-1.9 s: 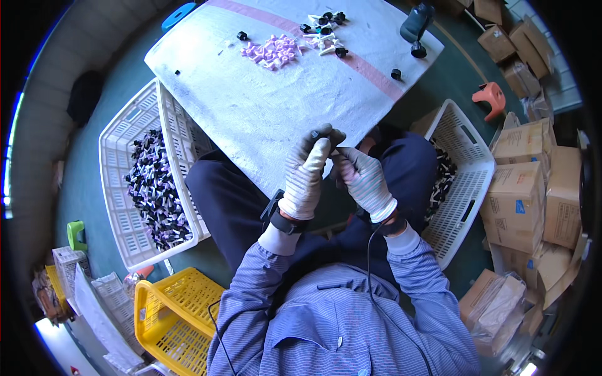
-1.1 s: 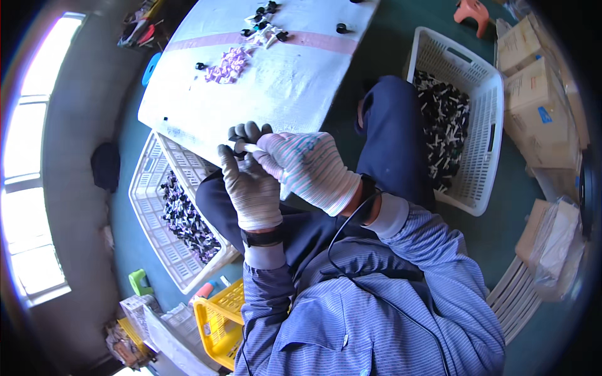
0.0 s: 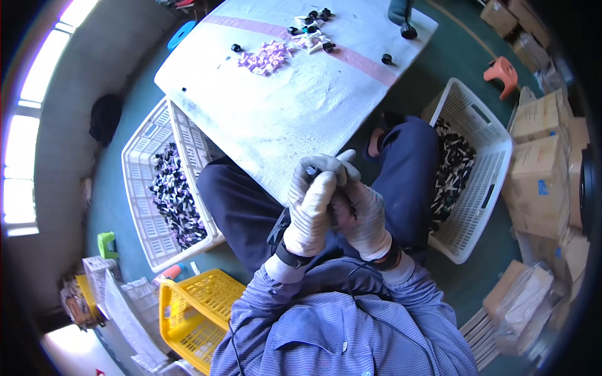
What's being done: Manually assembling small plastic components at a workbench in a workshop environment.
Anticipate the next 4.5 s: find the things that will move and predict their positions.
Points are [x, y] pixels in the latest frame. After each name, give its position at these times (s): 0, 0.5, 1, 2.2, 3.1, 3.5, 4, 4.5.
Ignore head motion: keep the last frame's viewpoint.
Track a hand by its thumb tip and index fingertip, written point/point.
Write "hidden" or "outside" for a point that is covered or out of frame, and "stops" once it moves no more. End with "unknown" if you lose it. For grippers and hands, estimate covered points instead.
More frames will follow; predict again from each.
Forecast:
black-collared pump body with white stem: [312, 172] [328, 190] [313, 197] [292, 182] [315, 180] [310, 185] [316, 190] [325, 191]
left hand: [329, 173]/[334, 170] [337, 189]/[342, 189] [322, 193]/[324, 184] [294, 175]/[303, 171] [300, 174]/[318, 164] [296, 180]/[314, 171] [300, 185]/[314, 174] [324, 194]/[328, 175]
right hand: [328, 192]/[329, 179] [335, 206]/[340, 194] [321, 204]/[321, 191] [306, 191]/[309, 190] [325, 185]/[319, 185] [327, 199]/[322, 190] [327, 198]/[327, 185] [333, 204]/[330, 196]

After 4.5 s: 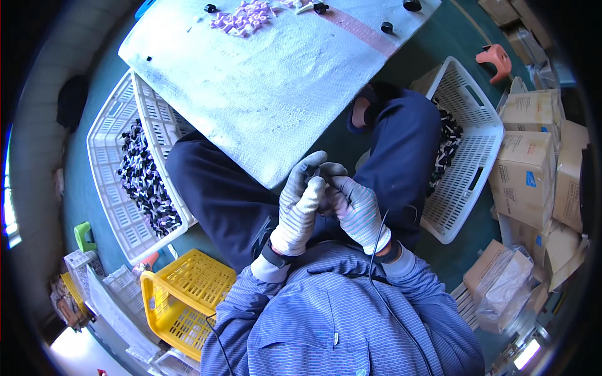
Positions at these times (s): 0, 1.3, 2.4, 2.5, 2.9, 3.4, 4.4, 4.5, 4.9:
black-collared pump body with white stem: [318, 175] [258, 102] [244, 97] [243, 98] [253, 93] [259, 89] [264, 96] stops
pink pump nozzle head: hidden hidden hidden [260, 36] [275, 46] [261, 70] [256, 88] stops
left hand: [319, 181]/[321, 156] [253, 90]/[258, 82] [249, 91]/[250, 86] [249, 92]/[249, 86] [260, 91]/[255, 82] [269, 91]/[258, 80] [274, 98]/[268, 89] [275, 98]/[269, 88] [275, 94]/[269, 83]
right hand: [327, 190]/[322, 179] [269, 104]/[270, 105] [259, 39]/[246, 31] [265, 43]/[254, 34] [278, 52]/[277, 45] [262, 72]/[263, 70] [267, 91]/[256, 83] [266, 89]/[256, 82] [261, 90]/[260, 86]

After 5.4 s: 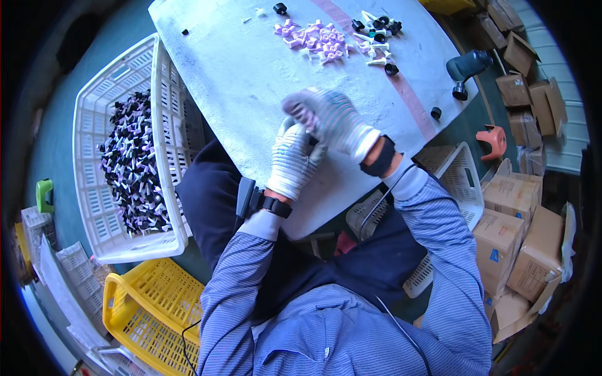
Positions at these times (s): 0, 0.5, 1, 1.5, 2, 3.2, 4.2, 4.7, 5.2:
black-collared pump body with white stem: [312, 141] hidden hidden hidden hidden hidden [316, 128] [327, 130] [339, 134]
pink pump nozzle head: hidden hidden hidden hidden hidden hidden [323, 120] [335, 114] [346, 118]
left hand: [322, 144]/[317, 130] [322, 155]/[317, 133] [326, 151]/[321, 132] [322, 147]/[314, 134] [326, 145]/[318, 129] [327, 146]/[320, 136] [327, 136]/[315, 118] [333, 145]/[322, 121] [330, 145]/[333, 140]
right hand: [288, 111]/[291, 106] [264, 128]/[289, 133] [290, 126]/[298, 131] [266, 107]/[276, 115] [264, 111]/[286, 122] [275, 111]/[279, 111] [319, 120]/[322, 114] [334, 115]/[337, 116] [347, 117]/[339, 114]

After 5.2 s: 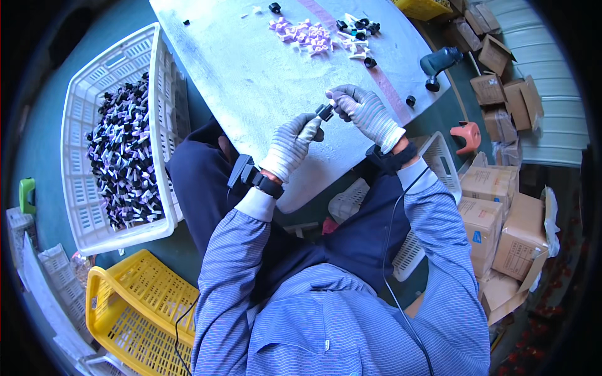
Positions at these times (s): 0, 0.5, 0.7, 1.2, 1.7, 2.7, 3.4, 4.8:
black-collared pump body with white stem: [325, 113] [325, 113] [329, 116] [333, 117] [335, 121] hidden hidden [351, 157]
pink pump nozzle head: [331, 99] [332, 102] [335, 104] hidden hidden [360, 144] [369, 144] [363, 147]
left hand: [317, 122]/[318, 120] [319, 122]/[317, 119] [322, 123]/[326, 125] [327, 128]/[332, 128] [330, 130]/[336, 133] [339, 164]/[336, 157] [327, 154]/[327, 148] [345, 169]/[346, 177]
right hand: [333, 96]/[325, 95] [333, 94]/[328, 98] [337, 97]/[331, 100] [341, 101]/[332, 105] [344, 103]/[326, 115] [349, 138]/[346, 146] [357, 131]/[355, 130] [356, 142]/[340, 148]

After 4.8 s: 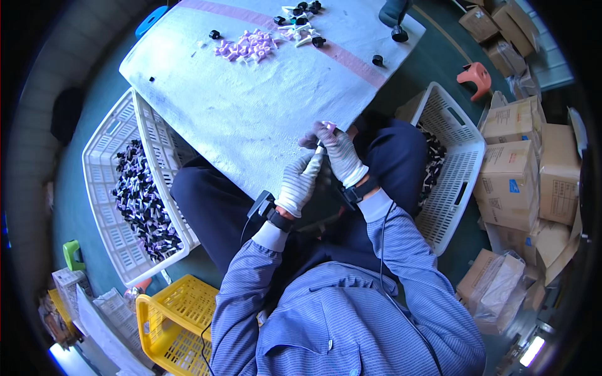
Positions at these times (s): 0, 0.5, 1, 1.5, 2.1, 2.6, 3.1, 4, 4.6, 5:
black-collared pump body with white stem: [322, 141] [315, 139] [313, 139] [314, 141] [317, 143] [316, 148] hidden hidden [313, 142] [308, 169]
pink pump nozzle head: [330, 127] [320, 124] [318, 123] [319, 125] [323, 126] [323, 134] [334, 137] [328, 116] [332, 124] [320, 156]
left hand: [320, 155]/[326, 162] [312, 154]/[321, 160] [313, 156]/[318, 159] [316, 158]/[318, 160] [315, 159]/[316, 158] [317, 163]/[313, 161] [317, 159]/[310, 151] [287, 154]/[283, 146] [307, 159]/[302, 144] [309, 176]/[310, 163]
right hand: [317, 125]/[309, 136] [317, 143]/[308, 136] [315, 145]/[308, 141] [318, 144]/[310, 142] [320, 138]/[311, 133] [311, 141]/[308, 140] [313, 128]/[313, 140] [310, 116]/[312, 123] [306, 117]/[296, 134] [296, 165]/[288, 160]

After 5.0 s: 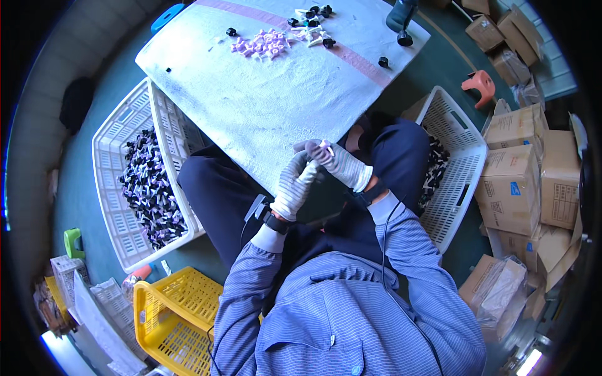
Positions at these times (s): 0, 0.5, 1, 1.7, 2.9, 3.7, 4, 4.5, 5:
left hand: [316, 163]/[317, 152] [315, 166]/[308, 150] [320, 169]/[318, 158] [316, 167]/[328, 163] [318, 169]/[330, 161] [316, 164]/[314, 149] [316, 166]/[314, 149] [330, 170]/[324, 154] [329, 164]/[322, 148]
right hand: [304, 152]/[297, 149] [326, 149]/[320, 138] [328, 155]/[319, 143] [318, 178]/[319, 141] [327, 159]/[325, 143] [322, 150]/[320, 137] [320, 150]/[319, 138] [316, 158]/[319, 146] [318, 153]/[319, 146]

